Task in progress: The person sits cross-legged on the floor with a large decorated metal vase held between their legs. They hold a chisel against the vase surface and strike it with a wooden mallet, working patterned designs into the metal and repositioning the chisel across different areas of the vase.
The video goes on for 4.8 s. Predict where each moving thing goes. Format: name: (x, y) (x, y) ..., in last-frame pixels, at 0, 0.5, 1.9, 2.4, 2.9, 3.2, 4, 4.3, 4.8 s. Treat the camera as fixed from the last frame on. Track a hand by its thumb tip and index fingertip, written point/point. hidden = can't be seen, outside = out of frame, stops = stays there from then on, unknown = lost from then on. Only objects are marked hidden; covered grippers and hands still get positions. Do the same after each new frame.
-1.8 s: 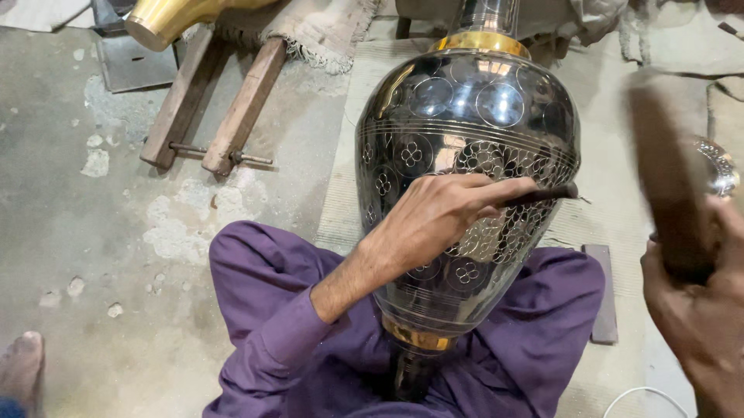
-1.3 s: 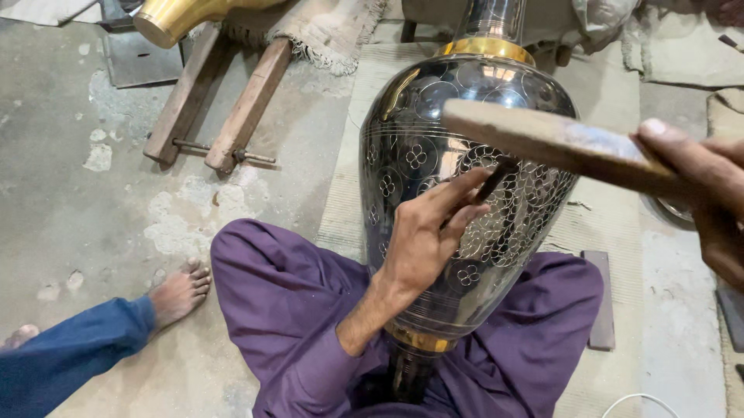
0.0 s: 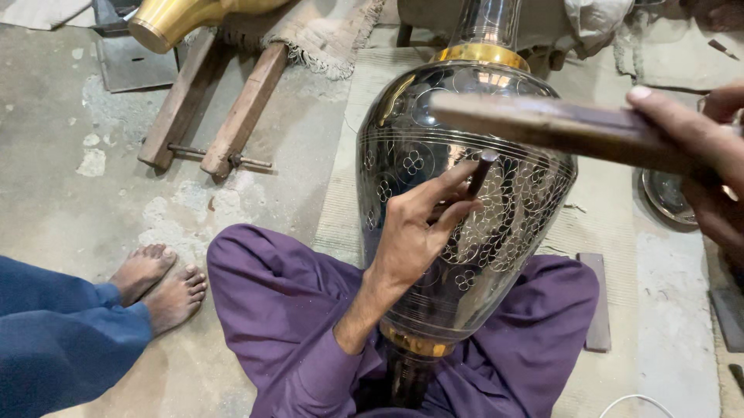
small dark metal chisel: (477, 181) (467, 182) (450, 187) (454, 189) (461, 184) (486, 179) (535, 229) (532, 209) (507, 178)
flat wooden mallet stick: (581, 131) (530, 135) (496, 119) (490, 136) (527, 134) (570, 145) (663, 249) (619, 214) (603, 190)
left hand: (473, 207)/(473, 161) (471, 204)/(463, 162) (470, 205)/(446, 166) (471, 204)/(450, 166) (472, 206)/(459, 166) (477, 206)/(483, 165) (495, 228)/(537, 213) (491, 221)/(532, 192) (487, 206)/(513, 156)
right hand: (700, 175)/(648, 105) (649, 144)/(595, 76) (634, 131)/(581, 72) (629, 133)/(556, 85) (655, 151)/(599, 91) (663, 187)/(637, 116) (617, 277)/(659, 259) (641, 260)/(672, 235) (653, 255)/(649, 183)

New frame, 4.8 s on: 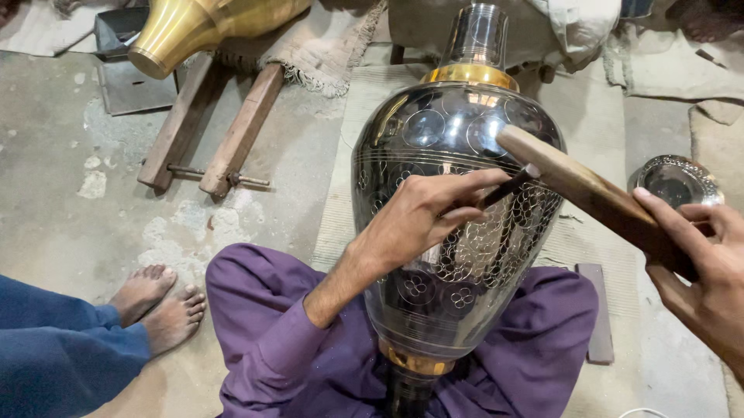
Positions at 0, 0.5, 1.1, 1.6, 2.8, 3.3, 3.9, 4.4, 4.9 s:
small dark metal chisel: (502, 190) (511, 192) (463, 190) (455, 197) (470, 184) (477, 180) (520, 195) (523, 191) (442, 212)
flat wooden mallet stick: (599, 200) (638, 152) (532, 136) (515, 157) (555, 144) (544, 138) (596, 196) (622, 210) (575, 193)
left hand: (484, 219)/(507, 169) (488, 215)/(517, 173) (469, 213)/(456, 173) (470, 213)/(452, 178) (477, 213)/(468, 165) (477, 208)/(475, 161) (493, 222)/(529, 186) (493, 216)/(521, 175) (460, 229)/(435, 189)
right hand: (652, 263)/(644, 192) (683, 211)/(709, 138) (634, 185)/(591, 102) (626, 179)/(571, 109) (647, 194)/(620, 123) (653, 180)/(623, 99) (651, 260)/(646, 194) (662, 274)/(672, 221) (668, 246)/(632, 177)

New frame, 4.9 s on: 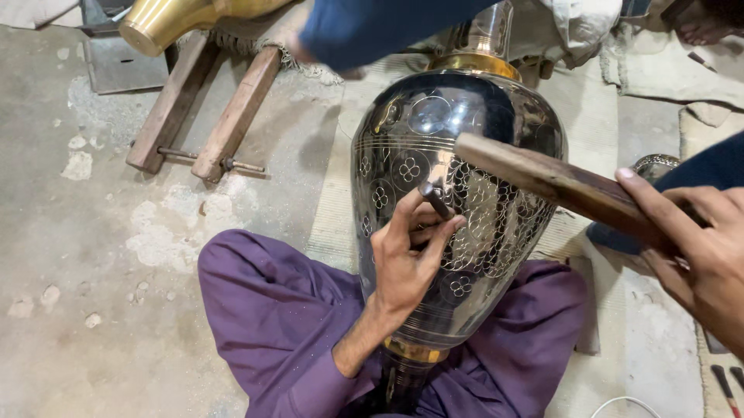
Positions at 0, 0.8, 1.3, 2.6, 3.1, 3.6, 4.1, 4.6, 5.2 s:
small dark metal chisel: (439, 204) (439, 205) (458, 197) (449, 201) (406, 192) (410, 200) (470, 210) (521, 268) (520, 290)
flat wooden mallet stick: (570, 189) (501, 166) (574, 163) (575, 144) (571, 182) (562, 241) (564, 258) (546, 258) (642, 359)
left hand: (457, 221)/(433, 180) (458, 222)/(433, 185) (461, 219)/(458, 178) (459, 222)/(446, 183) (423, 205)/(406, 173) (417, 231)/(404, 166) (463, 242)/(472, 183) (483, 272)/(535, 255) (482, 274)/(530, 276)
right hand: (656, 243)/(625, 175) (626, 218)/(589, 132) (676, 209)/(637, 137) (665, 200)/(641, 123) (670, 232)/(630, 159) (577, 300)/(597, 244) (545, 315)/(587, 264) (538, 311)/(573, 273) (558, 328)/(594, 322)

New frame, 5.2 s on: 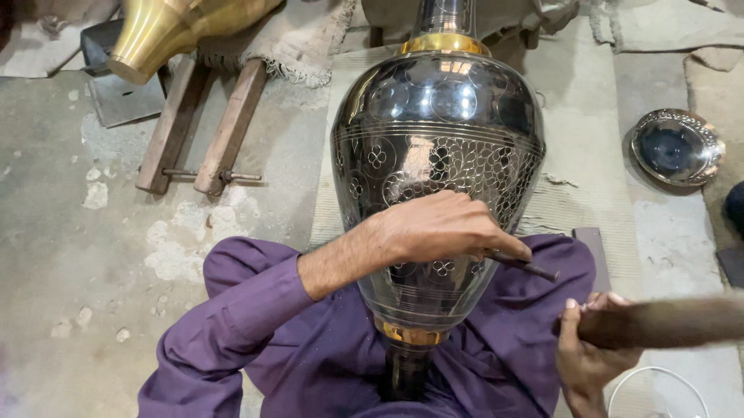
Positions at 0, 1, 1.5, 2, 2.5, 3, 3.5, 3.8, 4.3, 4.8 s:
small dark metal chisel: (522, 266) (489, 212) (456, 219) (466, 218) (500, 220) (519, 240) (524, 261) (520, 247) (508, 217) (511, 231)
flat wooden mallet stick: (663, 324) (583, 224) (591, 152) (553, 172) (667, 196) (670, 283) (656, 298) (575, 259) (557, 216) (585, 232)
left hand: (482, 254)/(531, 250) (470, 235)/(483, 195) (458, 237)/(452, 204) (462, 239)/(463, 203) (477, 243)/(499, 205) (480, 256)/(520, 223) (481, 248)/(531, 243) (485, 249)/(528, 228) (479, 243)/(511, 199) (482, 247)/(523, 215)
right hand: (571, 302)/(608, 291) (604, 278)/(622, 228) (633, 235)/(637, 153) (603, 228)/(600, 155) (611, 256)/(643, 213) (598, 279)/(656, 250) (564, 307)/(604, 291) (556, 301)/(586, 275) (564, 285)/(590, 226) (618, 280)/(635, 243)

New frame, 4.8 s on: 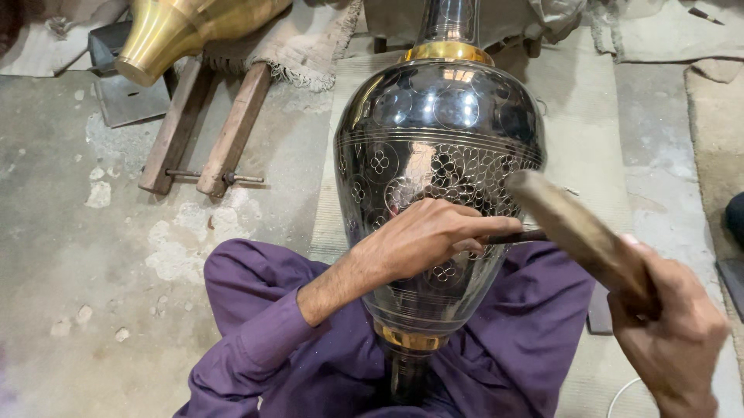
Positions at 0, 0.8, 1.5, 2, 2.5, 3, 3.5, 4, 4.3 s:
small dark metal chisel: (511, 238) (528, 251) (530, 246) (516, 208) (523, 223) (510, 213) (513, 218) (520, 225) (513, 222)
flat wooden mallet stick: (585, 240) (642, 259) (609, 265) (609, 237) (614, 229) (583, 220) (649, 208) (606, 223) (586, 216)
left hand: (482, 253)/(524, 222) (495, 244)/(542, 231) (486, 238)/(527, 227) (484, 237)/(519, 191) (485, 240)/(529, 207) (480, 238)/(508, 195) (484, 244)/(514, 204) (488, 244)/(523, 207) (471, 232)/(517, 203)
right hand: (617, 289)/(634, 252) (574, 298)/(610, 288) (582, 299)/(613, 286) (576, 308)/(619, 264) (607, 297)/(641, 254) (614, 296)/(634, 236) (619, 284)/(652, 240) (603, 293)/(632, 244) (612, 286)/(634, 239)

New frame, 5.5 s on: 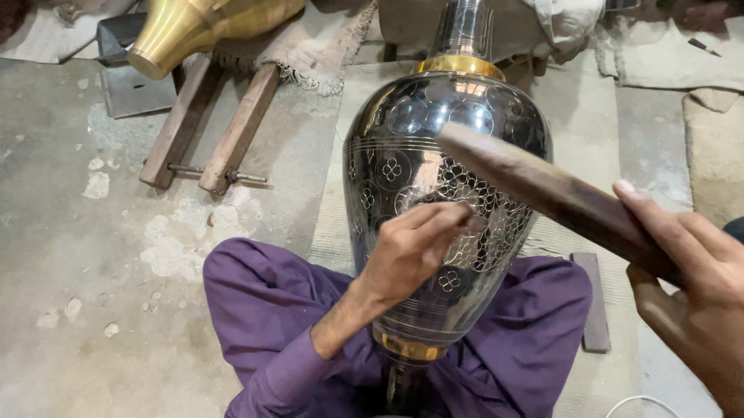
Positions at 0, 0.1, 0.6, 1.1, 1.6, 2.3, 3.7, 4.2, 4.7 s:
large engraved dark metal vase: (445, 197) (445, 197) (448, 203) (446, 215) (439, 227) (443, 214) stops
small dark metal chisel: (465, 221) (418, 194) (328, 171) (344, 151) (323, 161) (318, 153) (517, 140) (520, 161) (525, 164)
flat wooden mallet stick: (564, 200) (607, 185) (585, 192) (590, 204) (564, 214) (582, 286) (626, 143) (592, 172) (612, 178)
left hand: (467, 228)/(471, 210) (430, 201)/(426, 181) (322, 143)/(341, 154) (362, 157)/(376, 158) (333, 160)/(347, 159) (323, 160)/(326, 151) (481, 165)/(530, 124) (481, 166)/(533, 141) (482, 170)/(529, 148)
right hand: (636, 265)/(634, 191) (618, 256)/(646, 203) (565, 252)/(568, 199) (569, 257)/(561, 220) (538, 243)/(529, 232) (524, 308)/(537, 285) (613, 232)/(668, 177) (608, 249)/(655, 193) (603, 252)/(655, 202)

